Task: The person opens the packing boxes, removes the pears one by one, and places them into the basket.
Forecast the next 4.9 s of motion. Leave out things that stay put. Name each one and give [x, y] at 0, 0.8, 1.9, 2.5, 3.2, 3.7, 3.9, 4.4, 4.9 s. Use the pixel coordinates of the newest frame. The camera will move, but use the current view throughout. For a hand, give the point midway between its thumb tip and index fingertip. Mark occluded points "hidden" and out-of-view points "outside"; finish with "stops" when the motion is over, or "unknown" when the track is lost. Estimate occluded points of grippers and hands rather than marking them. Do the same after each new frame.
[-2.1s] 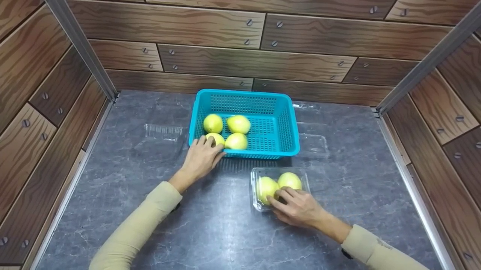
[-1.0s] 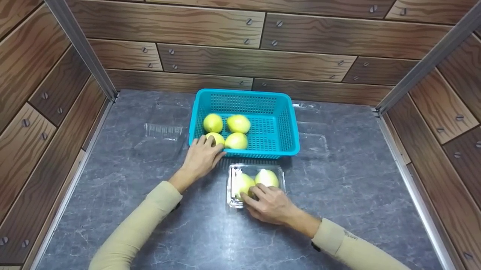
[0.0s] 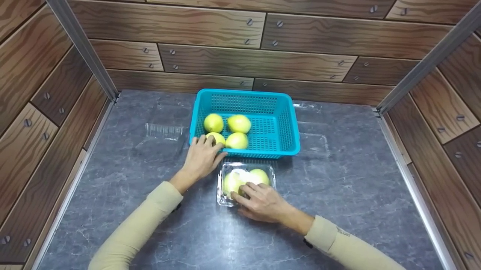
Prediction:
yellow-green pear: [258, 179] [258, 182] [258, 182] [255, 184] [253, 189] stops
left hand: [232, 154] [233, 170] [233, 180] [231, 177] [230, 174] [225, 175] [221, 178] [220, 192] [228, 204]
right hand: [242, 203] [271, 198] [274, 201] [269, 205] [260, 212] [263, 211] [270, 209] [278, 203] [276, 202]

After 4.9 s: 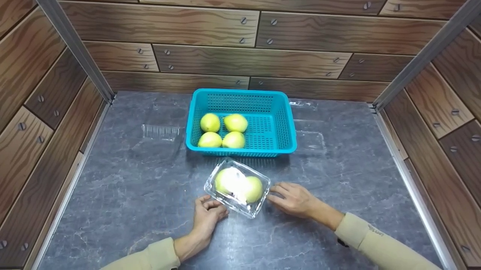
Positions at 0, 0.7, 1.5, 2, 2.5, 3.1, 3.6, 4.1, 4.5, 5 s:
clear plastic clamshell box: [238, 187] [237, 188] [238, 188] [238, 188] [240, 189] [241, 190] [241, 189] [243, 191] stops
yellow-green pear: [251, 189] [251, 189] [251, 189] [252, 190] [253, 191] [253, 192] [253, 193] [254, 195] [256, 197] [257, 199]
yellow-green pear: [227, 180] [227, 180] [227, 180] [228, 180] [229, 181] [230, 181] [231, 181] [233, 181] [235, 182] [237, 184]
left hand: [226, 203] [234, 205] [238, 205] [237, 205] [237, 206] [238, 206] [238, 205] [239, 205] stops
right hand: [274, 200] [271, 199] [271, 201] [271, 200] [271, 204] [266, 214] [266, 215] [268, 215] [268, 217] [269, 220]

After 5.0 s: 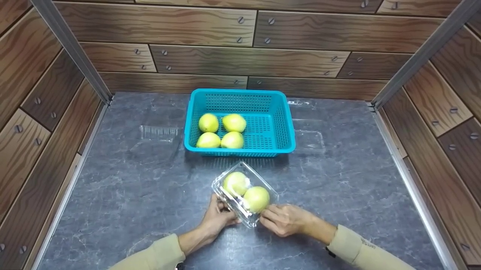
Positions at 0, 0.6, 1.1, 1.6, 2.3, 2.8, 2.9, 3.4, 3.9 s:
left hand: [240, 208] [239, 212] [232, 205] [225, 192] [226, 178] [233, 170] [234, 169] [240, 169] [238, 174]
right hand: [268, 220] [276, 209] [284, 204] [287, 202] stops

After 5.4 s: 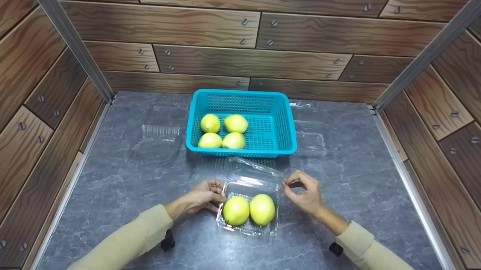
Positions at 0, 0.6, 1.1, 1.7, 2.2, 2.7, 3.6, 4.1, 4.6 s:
yellow-green pear: [262, 209] [263, 210] [261, 215] [260, 221] [259, 225] [260, 224] [260, 216] stops
yellow-green pear: [236, 211] [238, 217] [236, 224] [234, 229] [233, 233] [233, 233] [234, 223] stops
left hand: [234, 198] [233, 206] [231, 212] [228, 217] [227, 220] [227, 220] [228, 212] stops
right hand: [291, 187] [287, 181] [284, 177] [281, 175] [279, 175] [277, 174] [275, 173] [276, 171] [283, 172]

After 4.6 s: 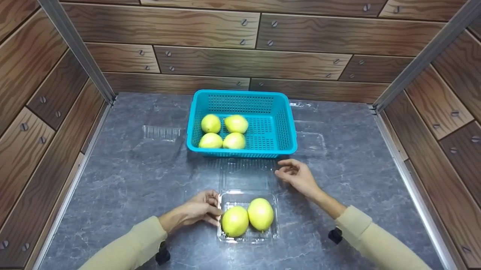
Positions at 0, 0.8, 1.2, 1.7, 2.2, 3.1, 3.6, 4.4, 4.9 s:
yellow-green pear: [260, 214] [260, 214] [260, 214] [260, 214] [260, 215] [260, 215] [260, 209] [265, 172] [264, 146]
right hand: [283, 171] [276, 198] [269, 211] [266, 219] [263, 222] [263, 222] [264, 217] [267, 181] [266, 155]

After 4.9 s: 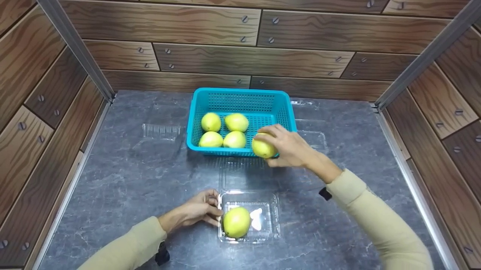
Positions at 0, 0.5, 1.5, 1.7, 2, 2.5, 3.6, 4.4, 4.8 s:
yellow-green pear: [265, 145] [259, 131] [256, 136] [256, 137] [256, 138] [258, 142] stops
right hand: [267, 154] [261, 138] [258, 140] [258, 142] [258, 141] [261, 140] [262, 174] [251, 215] [246, 223]

